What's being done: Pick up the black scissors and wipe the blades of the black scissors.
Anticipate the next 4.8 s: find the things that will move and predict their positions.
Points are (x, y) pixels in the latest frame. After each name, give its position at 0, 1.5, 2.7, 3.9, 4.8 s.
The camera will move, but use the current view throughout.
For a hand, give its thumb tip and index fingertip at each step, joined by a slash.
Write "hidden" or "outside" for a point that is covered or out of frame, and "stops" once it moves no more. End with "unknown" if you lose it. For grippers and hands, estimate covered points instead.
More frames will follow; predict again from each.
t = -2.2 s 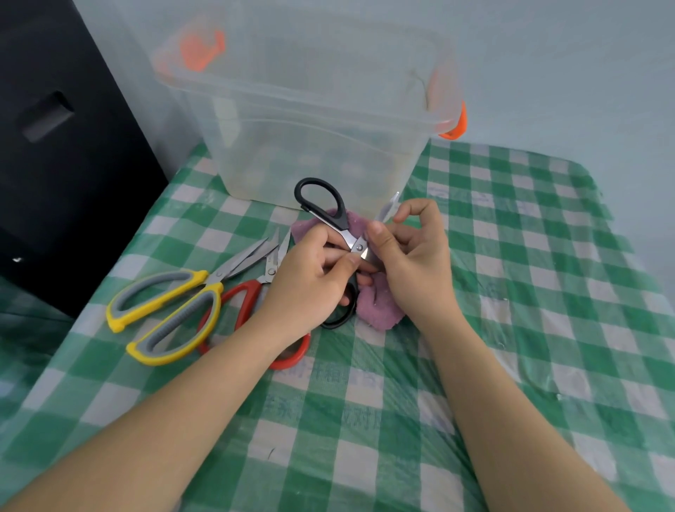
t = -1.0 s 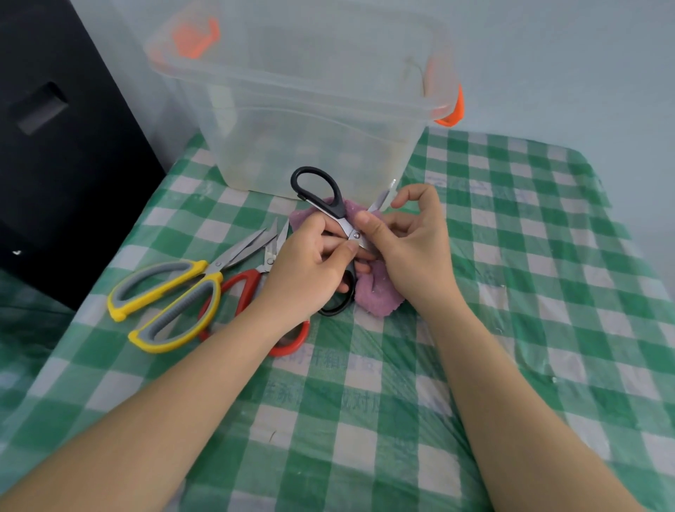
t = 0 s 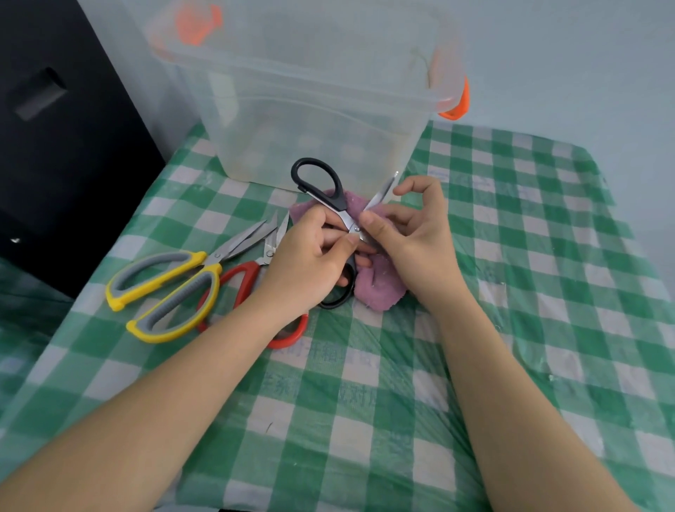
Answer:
right hand: (366, 214)/(398, 197) (360, 207)/(398, 192) (370, 214)/(407, 195) (395, 206)/(415, 196) (409, 207)/(428, 196)

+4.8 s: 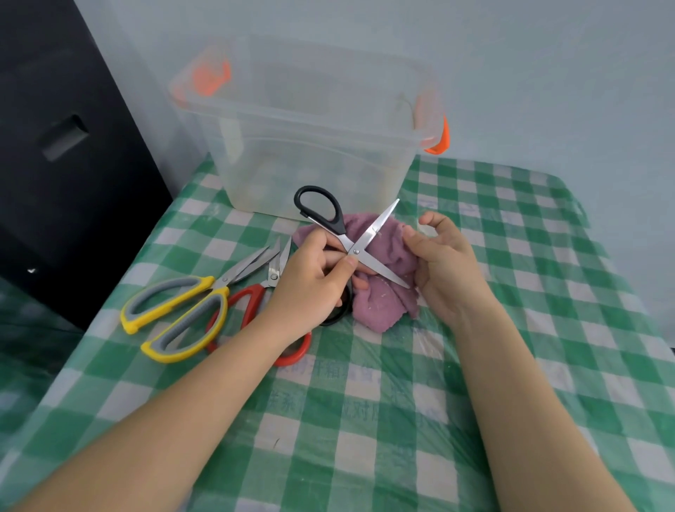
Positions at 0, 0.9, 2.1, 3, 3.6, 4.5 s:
right hand: (402, 231)/(419, 220) (375, 236)/(395, 213) (378, 233)/(408, 220) (363, 235)/(403, 217) (368, 239)/(396, 215) (384, 239)/(395, 219)

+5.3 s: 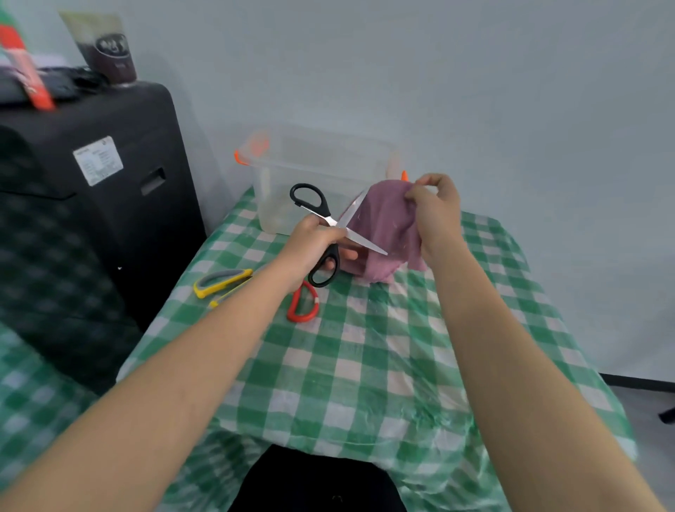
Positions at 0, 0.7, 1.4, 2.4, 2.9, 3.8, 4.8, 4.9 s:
black-handled scissors: (337, 229) (347, 237) (344, 247) (343, 253) stops
pink cloth: (386, 230) (366, 249) (364, 254) stops
left hand: (344, 230)/(340, 228) (349, 234)/(344, 236) (348, 245)/(347, 242) (346, 248)/(343, 251) stops
right hand: (411, 197)/(419, 186) (374, 217)/(373, 225) (358, 232)/(361, 231) stops

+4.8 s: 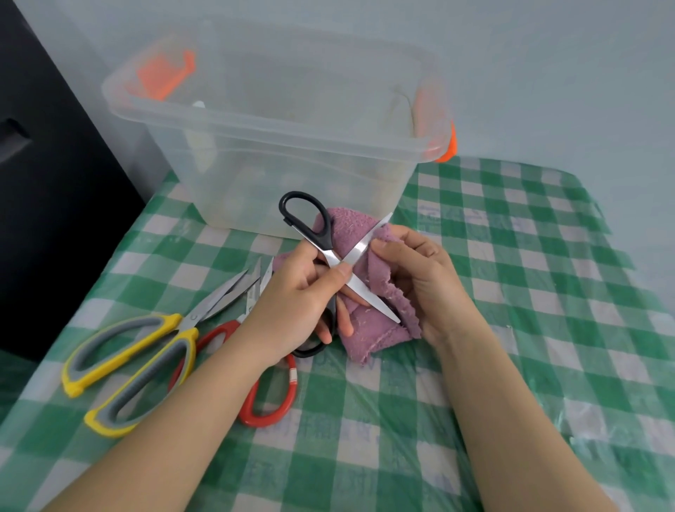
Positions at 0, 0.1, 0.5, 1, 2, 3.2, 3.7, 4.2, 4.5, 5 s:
pink cloth: (372, 283) (372, 283) (375, 282) (375, 281) (377, 283) (374, 278) (383, 279) (382, 279) (389, 273) (385, 271)
right hand: (368, 248)/(366, 241) (366, 244)/(368, 241) (373, 245)/(366, 240) (373, 243)/(364, 236) (375, 238)/(376, 235) (367, 244)/(362, 228) (388, 228)/(377, 239) (387, 229)/(376, 242) (406, 222)/(403, 224) (390, 226)/(392, 214)

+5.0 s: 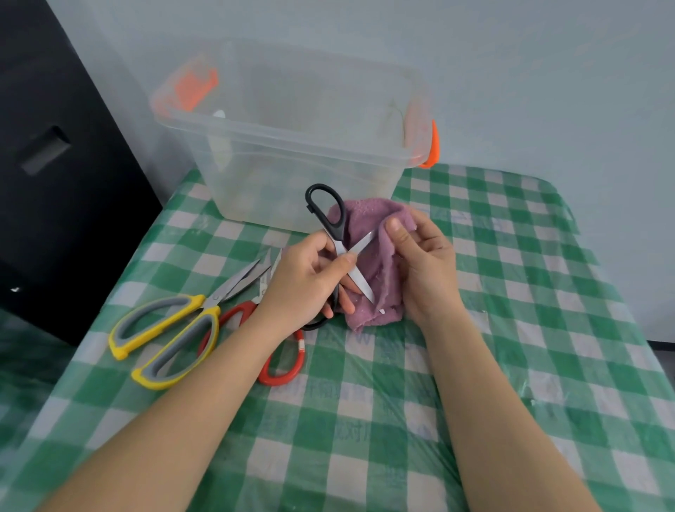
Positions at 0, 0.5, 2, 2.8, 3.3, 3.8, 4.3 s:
black-handled scissors: (346, 258) (348, 259) (348, 261) (340, 248) (340, 243) (342, 262) (352, 280)
pink cloth: (379, 261) (377, 264) (376, 265) (385, 256) (378, 258) (379, 290) (377, 297)
left hand: (352, 253)/(344, 262) (354, 256)/(343, 267) (357, 258)/(345, 272) (345, 244)/(341, 256) (342, 241)/(337, 253) (350, 256)/(347, 278) (356, 295)/(363, 289)
right hand: (383, 222)/(386, 213) (392, 220)/(387, 216) (396, 219)/(392, 215) (408, 206)/(408, 214) (391, 196)/(387, 208) (379, 247)/(371, 254) (369, 271)/(387, 269)

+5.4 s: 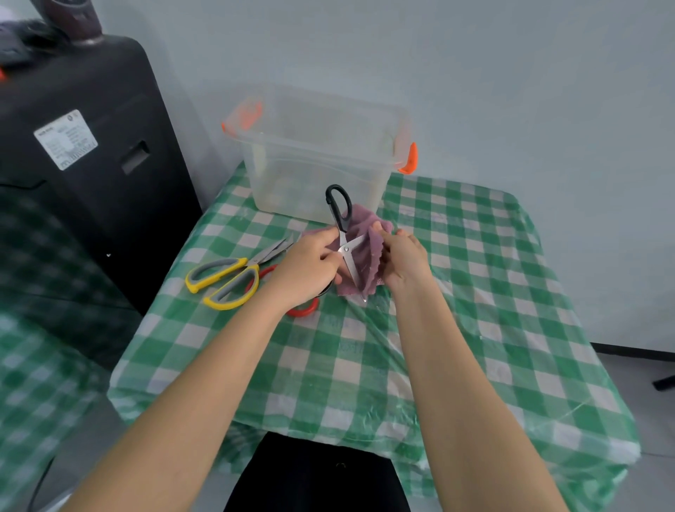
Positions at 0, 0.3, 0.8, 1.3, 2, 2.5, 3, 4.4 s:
black-handled scissors: (344, 249) (334, 245) (339, 237) (345, 243) (340, 240) (339, 215) (348, 221) (352, 231)
pink cloth: (366, 251) (380, 240) (366, 232) (370, 258) (378, 256) (375, 239) (369, 254) (375, 249)
left hand: (338, 251)/(357, 241) (326, 248)/(338, 229) (334, 236)/(342, 216) (335, 246)/(344, 225) (334, 243)/(342, 218) (332, 219)/(335, 197) (349, 231)/(346, 212) (350, 239)/(349, 224)
right hand: (368, 228)/(379, 229) (403, 212)/(412, 216) (369, 205)/(357, 208) (342, 249)/(347, 244) (365, 227)/(364, 230) (392, 198)/(374, 206) (355, 222)/(355, 214) (372, 212)/(371, 212)

